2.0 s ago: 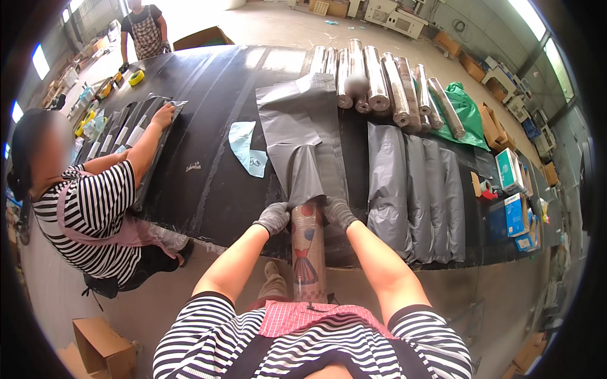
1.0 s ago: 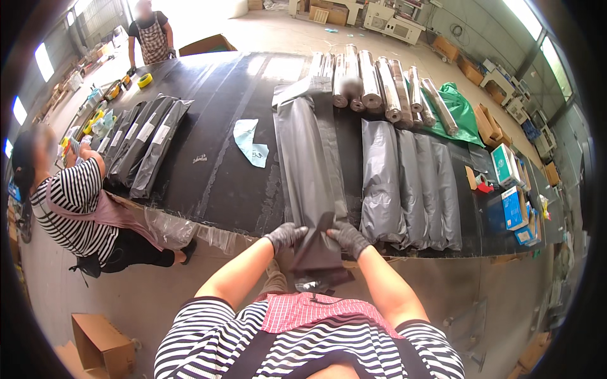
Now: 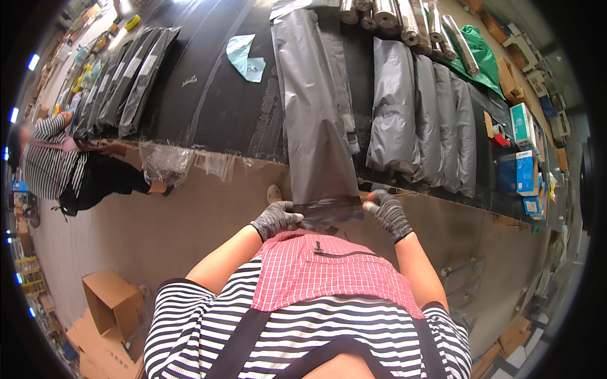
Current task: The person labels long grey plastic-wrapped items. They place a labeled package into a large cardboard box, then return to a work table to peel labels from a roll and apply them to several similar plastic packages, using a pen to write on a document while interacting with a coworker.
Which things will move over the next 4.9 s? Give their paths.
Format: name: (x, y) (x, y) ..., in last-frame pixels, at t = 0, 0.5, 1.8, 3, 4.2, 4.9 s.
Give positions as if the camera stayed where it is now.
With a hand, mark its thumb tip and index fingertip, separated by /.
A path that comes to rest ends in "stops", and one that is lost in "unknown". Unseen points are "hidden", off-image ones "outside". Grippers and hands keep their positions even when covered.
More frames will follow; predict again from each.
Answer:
grey plastic mailer bag: (313, 114) (307, 112) (306, 77) (319, 77) (364, 72) (364, 72)
stack of empty grey mailer bags: (341, 85) (341, 85) (341, 85) (341, 85) (308, 69) (295, 32)
left hand: (304, 215)/(305, 213) (305, 227)/(305, 223) (291, 130)/(298, 130) (318, 138)/(302, 109) (292, 118)/(276, 108) (217, 100)/(219, 96)
right hand: (364, 203)/(367, 199) (303, 217)/(303, 214) (352, 134)/(351, 133) (314, 109)/(328, 104) (328, 96)/(348, 100) (341, 19)/(317, 24)

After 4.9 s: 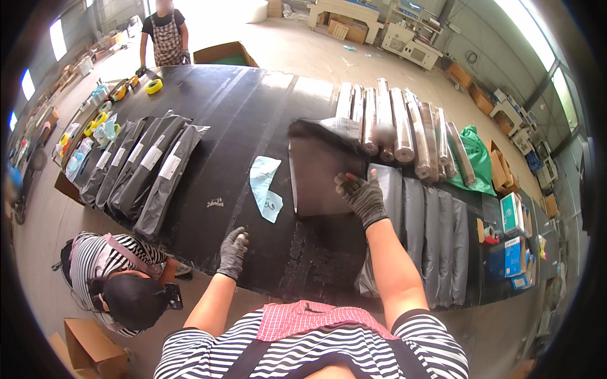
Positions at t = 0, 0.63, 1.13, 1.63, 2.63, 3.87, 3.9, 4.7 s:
left hand: (247, 236)/(248, 229) (295, 288)/(294, 282) (300, 318)/(297, 311) (289, 342)/(286, 335) outside unknown
right hand: (374, 175)/(352, 178) (383, 237)/(386, 226) (368, 246)/(368, 236) (366, 254)/(363, 245) (220, 339)/(222, 337) (156, 342)/(160, 342) (155, 343)/(158, 343) outside

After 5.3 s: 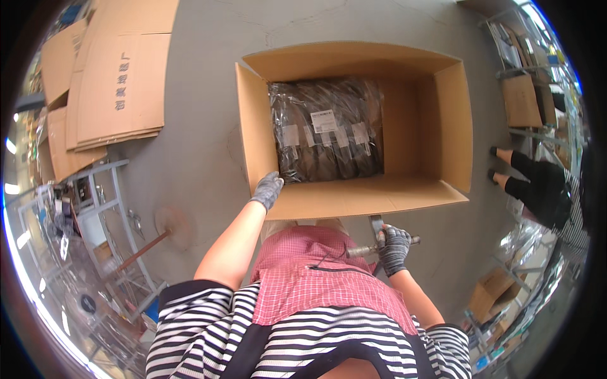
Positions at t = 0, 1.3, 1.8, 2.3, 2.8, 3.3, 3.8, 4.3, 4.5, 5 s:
large open cardboard box: (353, 131) (327, 138) (327, 138) (327, 138) (327, 138) (327, 138) (327, 138) (327, 138) (327, 138) (329, 116)
clear-wrapped bundle of grey packages: (325, 130) (320, 130) (315, 128) (303, 131) (301, 132) (300, 131) (301, 132) (305, 133) (304, 132) (309, 121)
left hand: (281, 180)/(276, 173) (297, 158)/(292, 155) (298, 152)/(292, 150) (283, 157)/(268, 152) (287, 158)/(279, 160) (287, 112)/(284, 104) (279, 110)/(281, 102) (312, 138)/(309, 117) (308, 132)/(309, 117) (244, 117)/(232, 109)
right hand: (382, 233)/(385, 226) (361, 166)/(369, 159) (353, 164)/(357, 158) (331, 165)/(336, 160) (330, 163)/(334, 160) (330, 167)/(336, 163) (330, 164)/(336, 161) (332, 168)/(337, 164) (332, 166)/(336, 164) (281, 134)/(280, 119)

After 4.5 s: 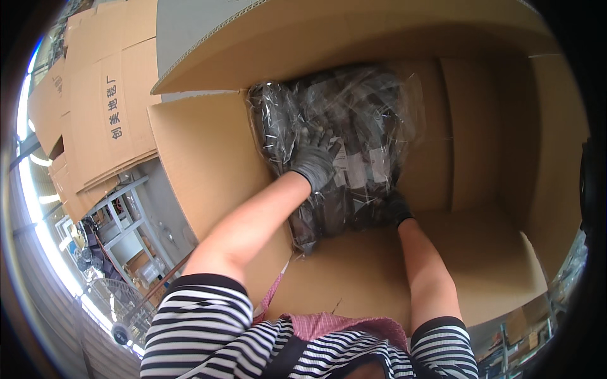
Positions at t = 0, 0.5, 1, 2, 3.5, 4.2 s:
large open cardboard box: (370, 166) (362, 166) (365, 157) (416, 199) (440, 176) (474, 133)
clear-wrapped bundle of grey packages: (332, 153) (331, 153) (337, 151) (309, 208) (338, 142) (344, 144)
left hand: (333, 167)/(334, 138) (202, 191)/(190, 169) (210, 185)/(201, 162) (225, 228)/(204, 195) (408, 222)/(411, 203) (377, 358)/(397, 339)
right hand: (373, 201)/(380, 193) (287, 180)/(282, 155) (296, 226)/(293, 212) (450, 350)/(457, 346) (445, 344)/(450, 342) (416, 369)/(425, 359)

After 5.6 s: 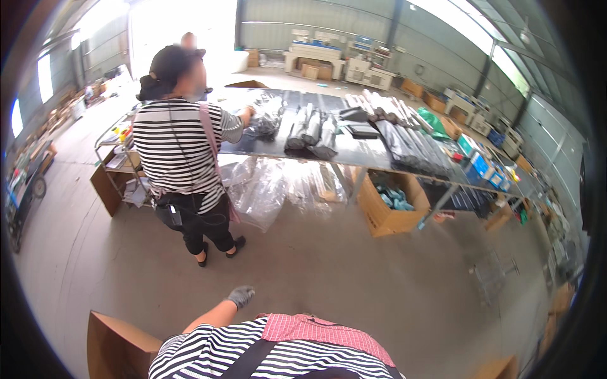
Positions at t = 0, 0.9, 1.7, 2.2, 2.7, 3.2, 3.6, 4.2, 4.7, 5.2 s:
roll of white labels with blue backing: hidden hidden (189, 116) (189, 116) (189, 116) (189, 116) (191, 112) (121, 145) (95, 184) (92, 259)
left hand: (254, 292)/(254, 291) (187, 342)/(187, 339) (86, 267)/(88, 266) (96, 255)/(98, 258) (90, 222)/(92, 223) (99, 213)/(100, 215) (99, 206)/(100, 209) (111, 152)/(116, 149) (97, 187)/(102, 186) (96, 266)/(99, 274)
right hand: (362, 349)/(360, 351) (225, 276)/(226, 280) (102, 224)/(103, 228) (102, 196)/(103, 199) (145, 151)/(148, 149) (192, 123)/(200, 118) (196, 115)/(200, 116) (124, 151)/(127, 151) (101, 191)/(107, 190) (93, 270)/(99, 276)

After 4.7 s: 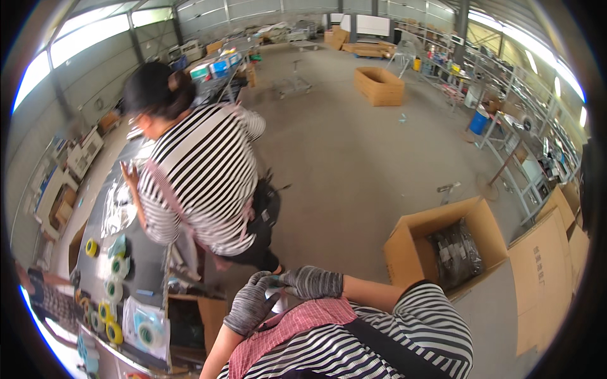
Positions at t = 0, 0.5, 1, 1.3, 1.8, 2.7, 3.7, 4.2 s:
roll of white labels with blue backing: (279, 296) (375, 213) (363, 122) (346, 97) (301, 73) (243, 72) (209, 83) (205, 95)
left hand: (281, 296)/(275, 277) (375, 205)/(378, 197) (356, 128)/(354, 120) (336, 103)/(335, 90) (296, 82)/(291, 74) (243, 76)/(236, 76) (212, 86)/(210, 88) (207, 97)/(204, 100)
right hand: (281, 292)/(273, 283) (381, 203)/(379, 197) (375, 117)/(362, 126) (349, 102)/(353, 99) (305, 76)/(303, 79) (247, 72)/(247, 72) (212, 83)/(210, 83) (198, 86)/(199, 88)

